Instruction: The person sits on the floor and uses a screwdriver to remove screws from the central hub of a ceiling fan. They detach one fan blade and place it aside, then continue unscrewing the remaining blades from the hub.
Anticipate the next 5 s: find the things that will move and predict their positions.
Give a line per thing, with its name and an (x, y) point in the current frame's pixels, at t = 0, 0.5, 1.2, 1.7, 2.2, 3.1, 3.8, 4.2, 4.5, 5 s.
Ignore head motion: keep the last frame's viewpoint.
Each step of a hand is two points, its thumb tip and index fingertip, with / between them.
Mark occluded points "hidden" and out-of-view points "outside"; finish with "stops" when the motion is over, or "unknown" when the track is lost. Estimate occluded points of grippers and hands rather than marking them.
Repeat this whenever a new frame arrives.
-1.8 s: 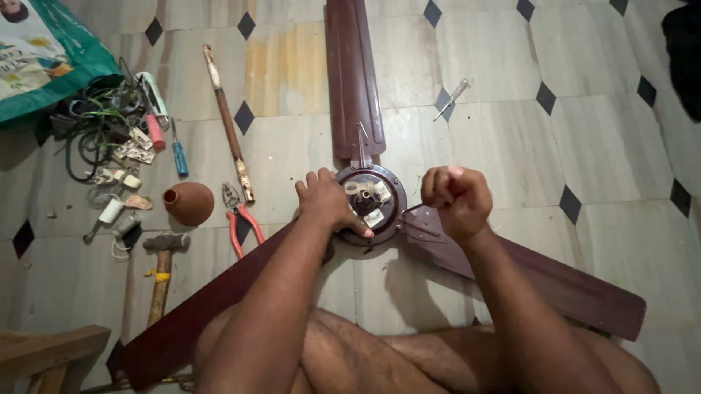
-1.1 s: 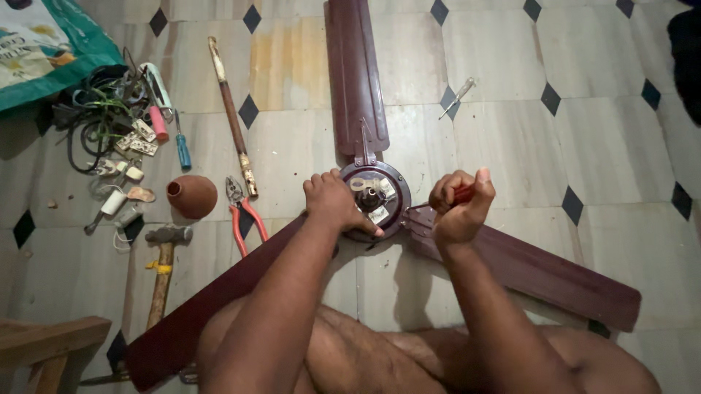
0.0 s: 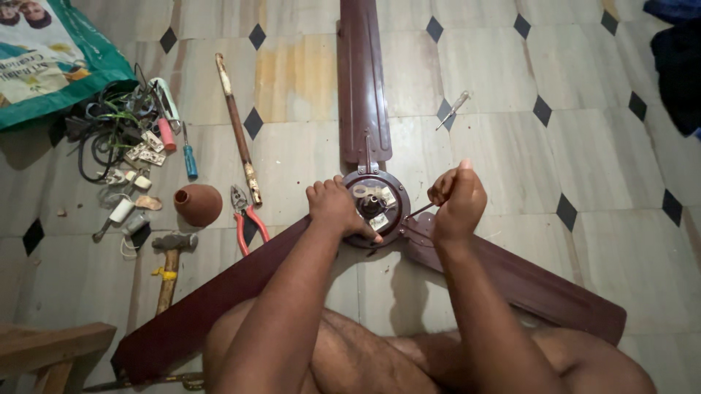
red-handled screwdriver: (434, 204) (429, 208) (438, 203) (437, 201) (438, 200) (416, 211) (422, 206) (421, 207) (413, 209) (438, 203)
right hand: (468, 163)/(450, 190) (458, 175)/(460, 201) (428, 194)/(446, 190) (434, 194)/(441, 184) (469, 175)/(462, 183) (427, 195)/(435, 217) (430, 181)/(431, 191) (447, 179)/(441, 206) (433, 195)/(446, 206) (488, 164)/(460, 189)

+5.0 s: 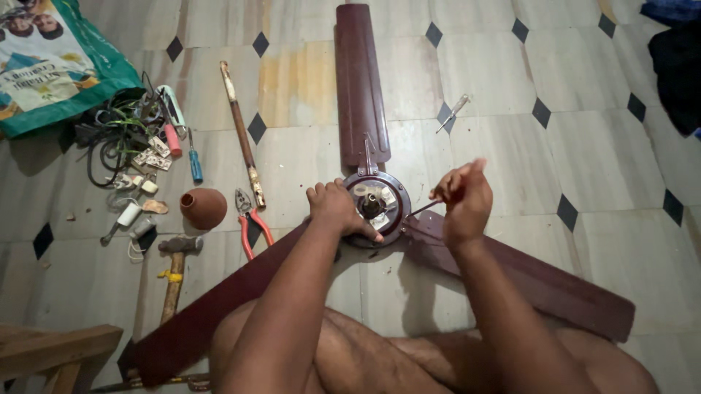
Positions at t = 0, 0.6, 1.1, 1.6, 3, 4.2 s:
red-handled screwdriver: (437, 201) (426, 204) (435, 202) (420, 206) (423, 207) (422, 200)
right hand: (485, 162)/(459, 187) (455, 178)/(458, 204) (481, 174)/(449, 188) (443, 177)/(436, 203) (445, 187)/(450, 204) (421, 171)/(425, 178)

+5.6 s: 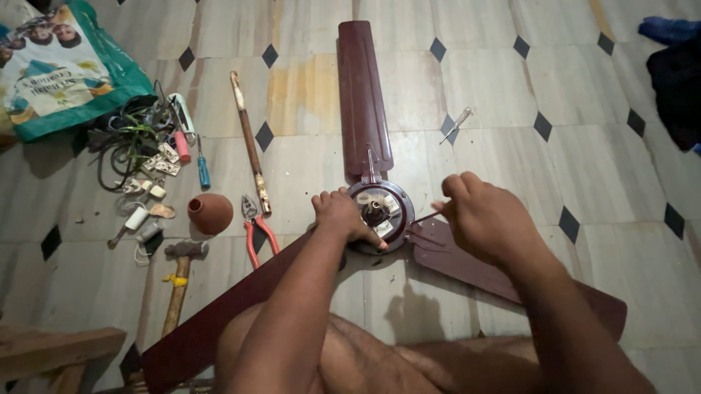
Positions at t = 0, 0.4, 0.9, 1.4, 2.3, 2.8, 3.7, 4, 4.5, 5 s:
red-handled screwdriver: (436, 213) (430, 216) (439, 212) (430, 217) (437, 206) (440, 200) (440, 204) (441, 205) (441, 208) (440, 211)
left hand: (382, 250)/(341, 202) (380, 251)/(341, 204) (381, 252)/(339, 202) (381, 251)/(341, 204) (380, 250)/(340, 202) (382, 249)/(339, 199) (384, 250)/(347, 176) (382, 246)/(376, 179) (391, 244)/(371, 174) (386, 243)/(398, 187)
right hand: (442, 204)/(453, 196) (437, 215)/(443, 204) (439, 217)/(449, 200) (450, 220)/(437, 211) (439, 208)/(434, 189) (446, 199)/(447, 180) (438, 204)/(450, 182) (444, 202)/(454, 184) (442, 211)/(445, 192) (439, 217)/(448, 199)

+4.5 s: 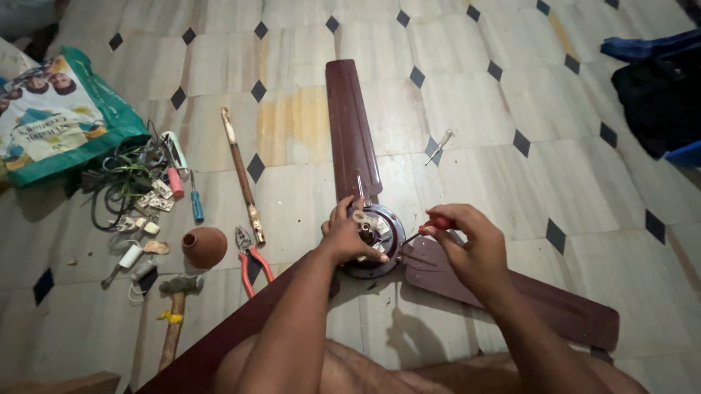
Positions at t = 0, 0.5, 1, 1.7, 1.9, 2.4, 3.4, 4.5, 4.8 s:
red-handled screwdriver: (428, 228) (427, 230) (424, 234) (427, 229) (425, 228) (422, 227) (426, 229) (426, 241) (433, 242)
left hand: (384, 265)/(361, 197) (380, 265)/(388, 209) (373, 270)/(386, 222) (373, 265)/(374, 221) (372, 266)/(374, 222) (373, 265)/(374, 223) (373, 266)/(376, 221) (380, 289)/(362, 221) (378, 278)/(357, 238)
right hand: (429, 230)/(431, 213) (427, 236)/(434, 218) (429, 233)/(424, 214) (437, 225)/(438, 212) (437, 224)/(430, 209) (433, 226)/(432, 211) (430, 224)/(434, 208) (455, 239)/(429, 231) (447, 232)/(442, 221)

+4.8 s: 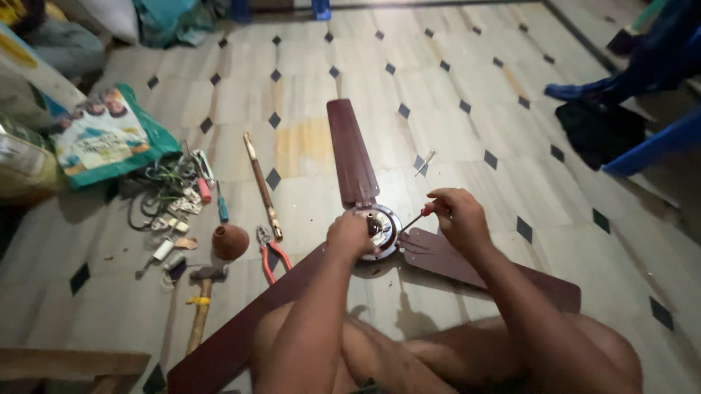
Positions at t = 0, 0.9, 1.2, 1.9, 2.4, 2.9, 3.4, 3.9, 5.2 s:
red-handled screwdriver: (423, 213) (419, 195) stops
left hand: (378, 257)/(359, 225) (375, 249)/(369, 211) stops
right hand: (434, 205)/(430, 195) (429, 190)/(423, 176) (421, 190)/(419, 175) (431, 186)/(426, 173) (435, 186)/(425, 172) (434, 189)/(422, 178) (422, 187)/(419, 178) (426, 188)/(428, 174) (431, 192)/(425, 179)

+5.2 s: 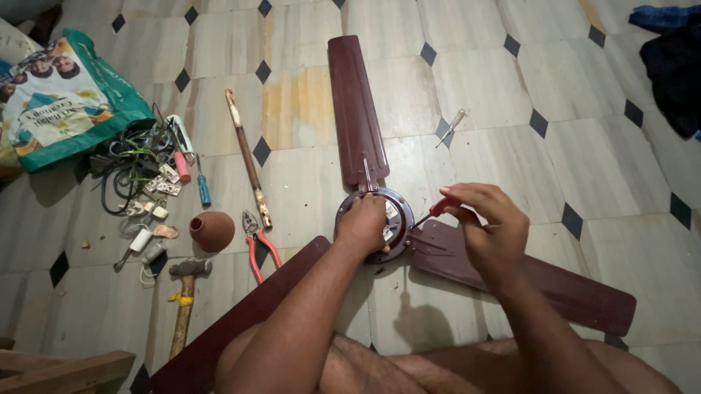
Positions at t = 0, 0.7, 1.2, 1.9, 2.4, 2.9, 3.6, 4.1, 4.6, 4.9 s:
red-handled screwdriver: (436, 210) (433, 214) (433, 211) (446, 224) (447, 239) (439, 239) (448, 215) stops
left hand: (385, 251)/(378, 206) (386, 251)/(378, 204) (386, 251)/(377, 206) (388, 253)/(380, 186) (387, 272)/(369, 193) (397, 273)/(385, 212) (397, 243)/(387, 200) (389, 249)/(383, 200) stops
right hand: (453, 206)/(445, 190) (444, 206)/(449, 190) (455, 203)/(445, 187) (451, 216)/(460, 200) (464, 228)/(458, 214) (453, 231)/(446, 219) (456, 206)/(458, 184) (465, 208)/(455, 186) (461, 217)/(458, 194) (465, 215)/(465, 193)

